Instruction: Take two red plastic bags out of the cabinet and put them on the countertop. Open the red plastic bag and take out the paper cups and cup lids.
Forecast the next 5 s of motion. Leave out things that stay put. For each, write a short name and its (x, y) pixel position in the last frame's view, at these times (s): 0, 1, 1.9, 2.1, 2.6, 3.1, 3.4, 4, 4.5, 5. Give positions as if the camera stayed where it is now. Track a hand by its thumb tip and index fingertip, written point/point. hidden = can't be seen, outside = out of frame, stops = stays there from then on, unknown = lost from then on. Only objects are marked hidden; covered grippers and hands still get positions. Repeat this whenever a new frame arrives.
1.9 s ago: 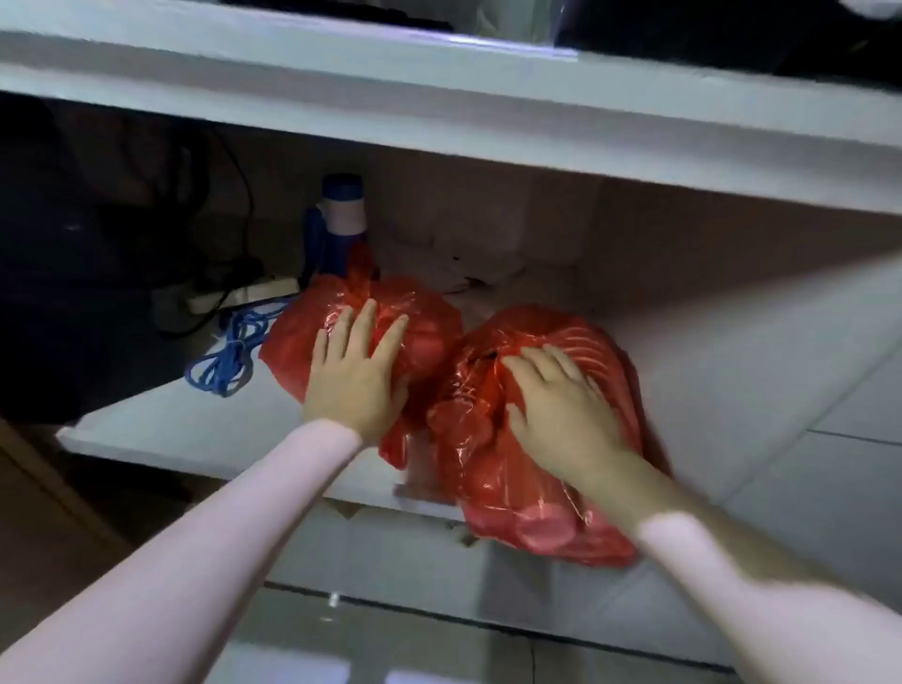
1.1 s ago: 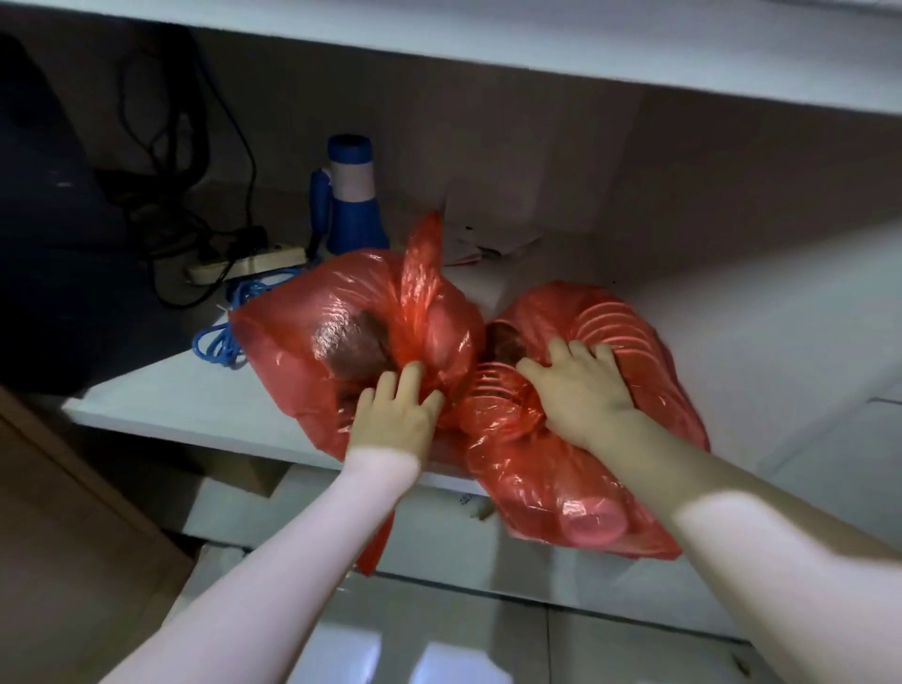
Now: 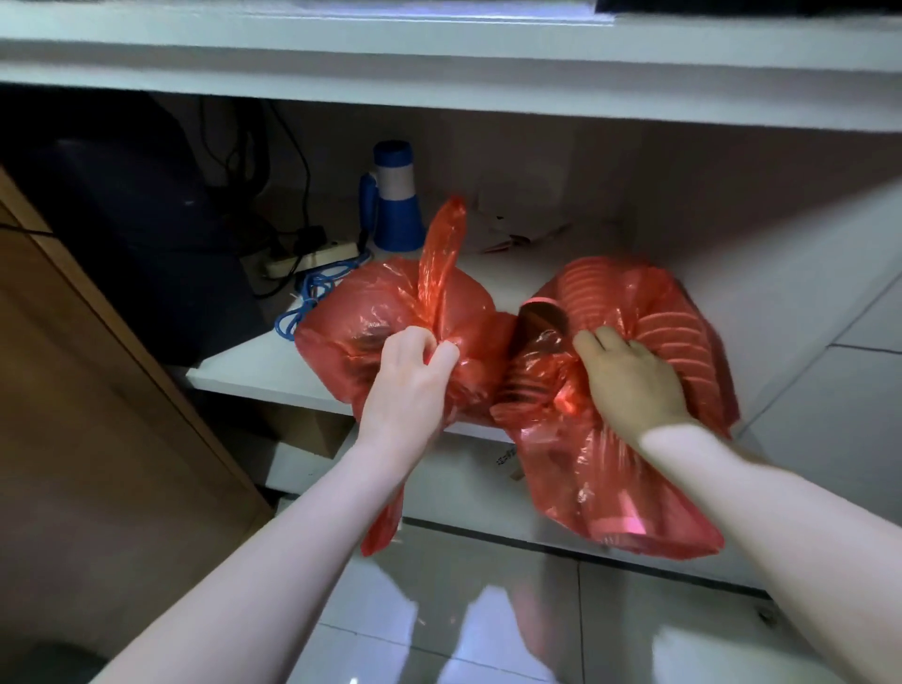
red plastic bag of lids: (400, 338) outside hidden hidden hidden hidden hidden hidden hidden hidden
left hand: (461, 368)/(445, 379) outside unknown

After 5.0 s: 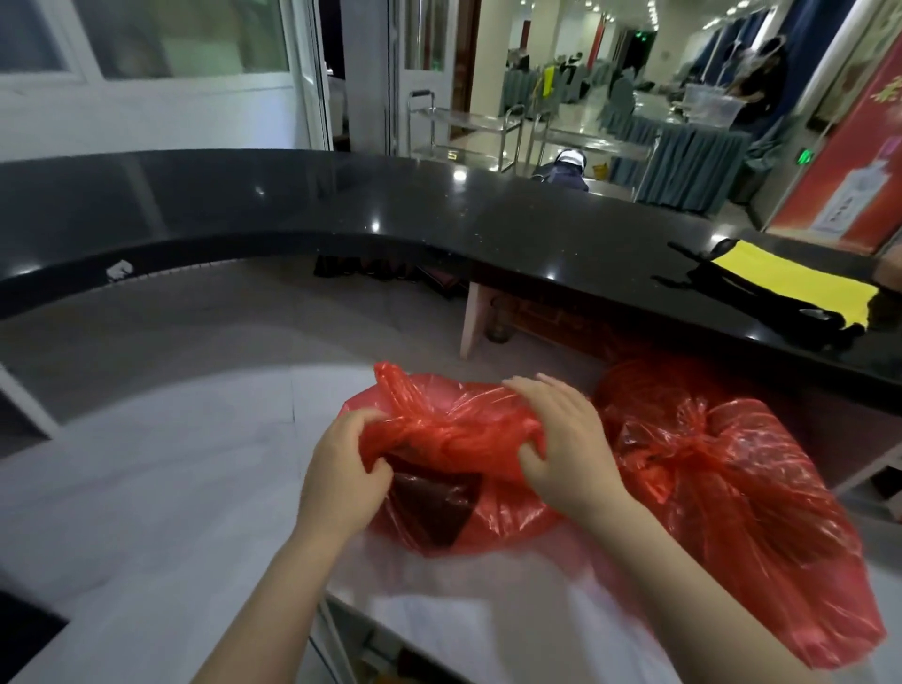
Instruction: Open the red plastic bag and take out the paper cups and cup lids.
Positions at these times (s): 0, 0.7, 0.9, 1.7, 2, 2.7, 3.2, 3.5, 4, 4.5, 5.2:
red plastic bag of lids: (451, 465) (473, 463) (464, 458) (455, 462) (449, 460) (427, 473) (428, 480) (427, 472) (448, 476) (392, 459) (395, 448)
left hand: (379, 462)/(390, 416) (362, 447)/(374, 426) (407, 463)/(433, 459) (342, 461)/(315, 385) (373, 455)/(318, 377) (300, 521)/(292, 421) (340, 446)/(350, 416) (427, 458)/(447, 416) (416, 530)/(419, 420) (324, 476)/(315, 402) (485, 462)/(495, 390)
right hand: (530, 446)/(506, 388) (541, 470)/(525, 423) (520, 466)/(504, 451) (524, 493)/(536, 481) (497, 439)/(507, 405) (536, 439)/(523, 384) (533, 446)/(529, 406) (515, 442)/(502, 427) (531, 489)/(517, 392) (468, 486)/(500, 402) (563, 449)/(557, 417)

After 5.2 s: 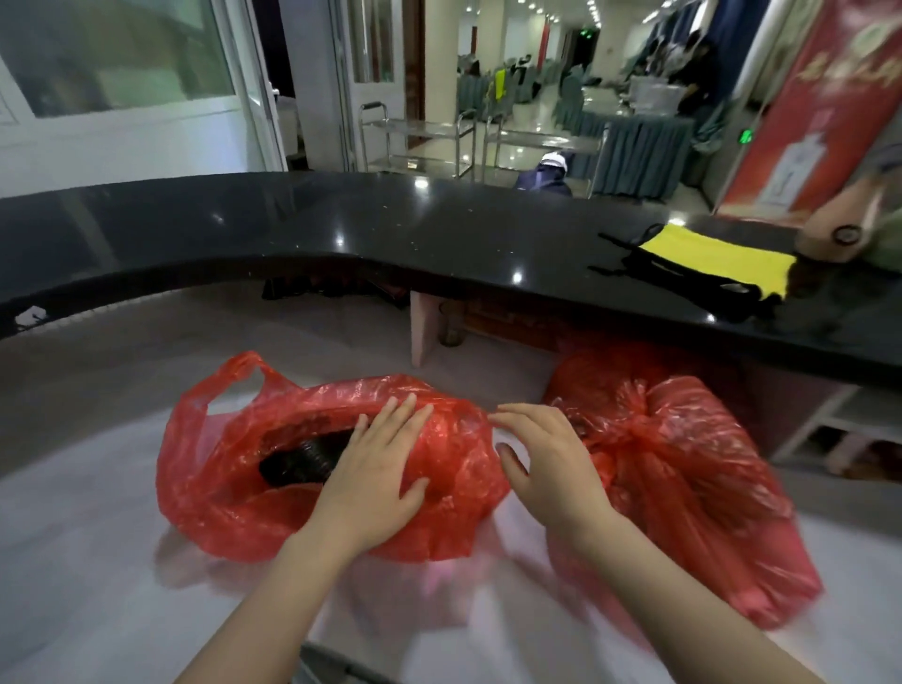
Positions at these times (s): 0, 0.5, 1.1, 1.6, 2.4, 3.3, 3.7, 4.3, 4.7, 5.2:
red plastic bag of lids: (331, 468) (414, 454) stops
red plastic bag of cups: (676, 479) (701, 489) (732, 504) (718, 519) (712, 530) (755, 549) (719, 540) (728, 548) (747, 558) (725, 532)
left hand: (427, 471)/(430, 397) (569, 440)/(595, 409) (689, 508)/(672, 516) (613, 472)/(614, 468) (609, 522)/(654, 518) (643, 479)/(661, 479) (683, 564)/(683, 514) (651, 525)/(638, 526) (651, 481)/(652, 477) (630, 510)/(625, 432)
right hand: (503, 448)/(494, 417) (650, 475)/(674, 434) (746, 510)/(726, 447) (795, 538)/(799, 537) (835, 639)/(809, 597) (818, 583)/(793, 554) outside/(784, 665) outside (862, 682)/(840, 664) (806, 585)/(892, 536)

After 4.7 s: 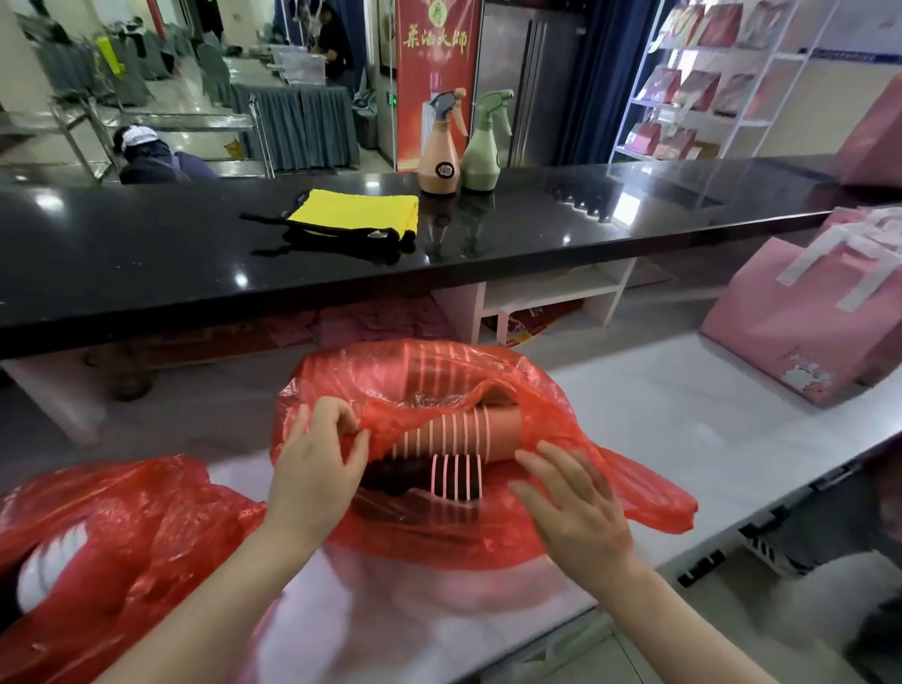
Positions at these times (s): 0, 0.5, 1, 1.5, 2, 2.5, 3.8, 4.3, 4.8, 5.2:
red plastic bag of cups: (440, 451) (435, 437) (423, 418) (427, 424) (441, 409) (447, 403) (455, 409) stops
stack of brown paper cups: hidden hidden (461, 358) (461, 358) (461, 358) (461, 358) (467, 366) (426, 392) (357, 417) (335, 423)
stack of black paper cups: (430, 487) (430, 487) (430, 487) (430, 487) (430, 487) (430, 487) (430, 487) (430, 487) (430, 487) (396, 479)
left hand: (360, 433)/(352, 431) (369, 463)/(339, 399) (302, 424)/(304, 340) (316, 424)/(316, 363) (342, 395)/(339, 347) (424, 427)/(423, 397) (421, 369)/(432, 364) (385, 436)/(388, 348) (376, 462)/(314, 399) (371, 467)/(306, 422)
right hand: (531, 483)/(519, 481) (497, 438)/(524, 376) (547, 391)/(525, 344) (540, 381)/(515, 357) (521, 379)/(518, 321) (540, 363)/(514, 348) (513, 390)/(503, 355) (450, 425)/(444, 358) (455, 426)/(452, 417) (401, 502)/(419, 455)

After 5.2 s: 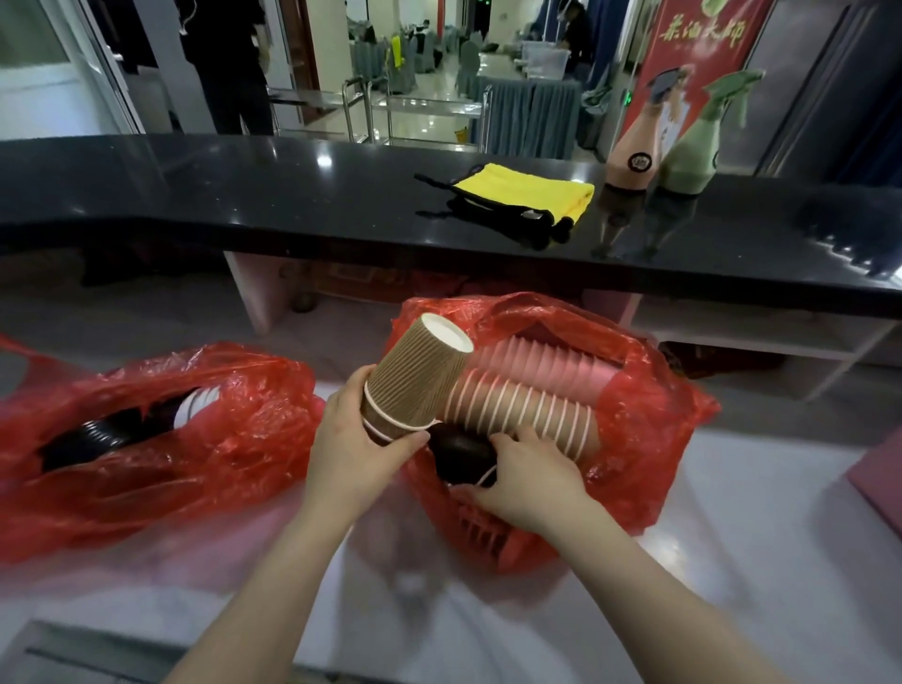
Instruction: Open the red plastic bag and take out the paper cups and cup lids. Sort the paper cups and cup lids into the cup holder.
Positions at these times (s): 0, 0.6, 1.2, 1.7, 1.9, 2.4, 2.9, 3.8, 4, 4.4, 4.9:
stack of brown paper cups: (413, 381) (310, 415) outside hidden hidden hidden hidden hidden hidden hidden hidden
stack of black paper cups: (468, 465) (527, 377) (77, 522) hidden hidden hidden hidden hidden hidden hidden hidden
left hand: (430, 436)/(389, 370) (333, 454)/(309, 399) outside unknown
right hand: (453, 486)/(493, 450) (479, 415)/(551, 358) outside/(39, 517) unknown

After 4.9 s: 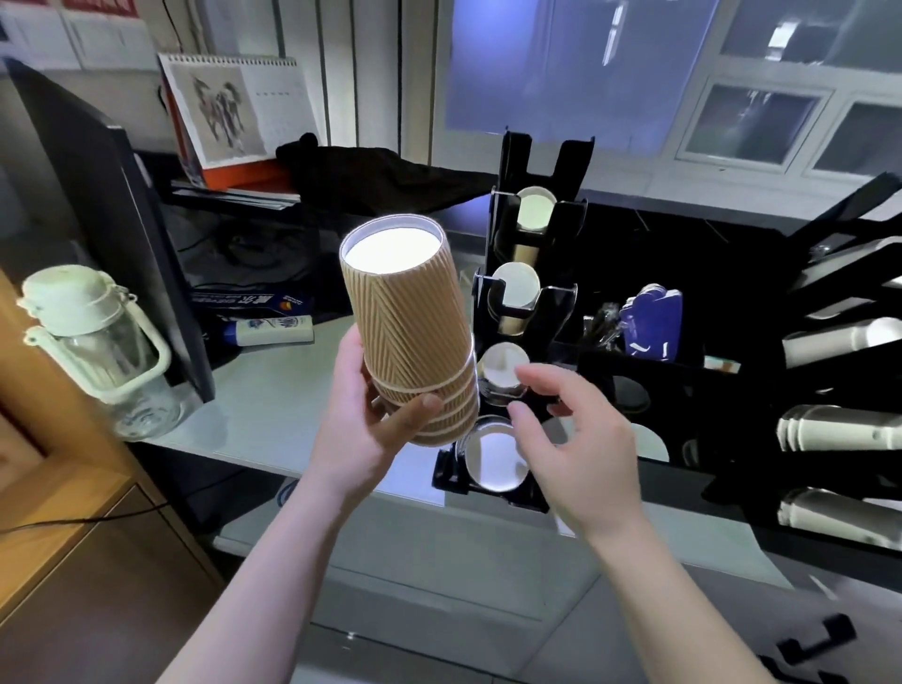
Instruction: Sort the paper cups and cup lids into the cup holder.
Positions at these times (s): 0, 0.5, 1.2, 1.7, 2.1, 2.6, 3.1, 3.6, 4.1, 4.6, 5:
stack of brown paper cups: (413, 331) (530, 297) (511, 341) (509, 354) (508, 353) (508, 353) hidden hidden hidden hidden hidden
left hand: (448, 388)/(398, 322) (549, 363)/(509, 267) (460, 360)/(461, 307) (456, 387)/(472, 355) (562, 446)/(575, 363) outside outside outside outside outside outside
right hand: (516, 407)/(510, 372) (540, 334)/(580, 204) (513, 370)/(533, 296) (509, 375)/(508, 343) (575, 439)/(593, 366) outside outside outside outside outside outside

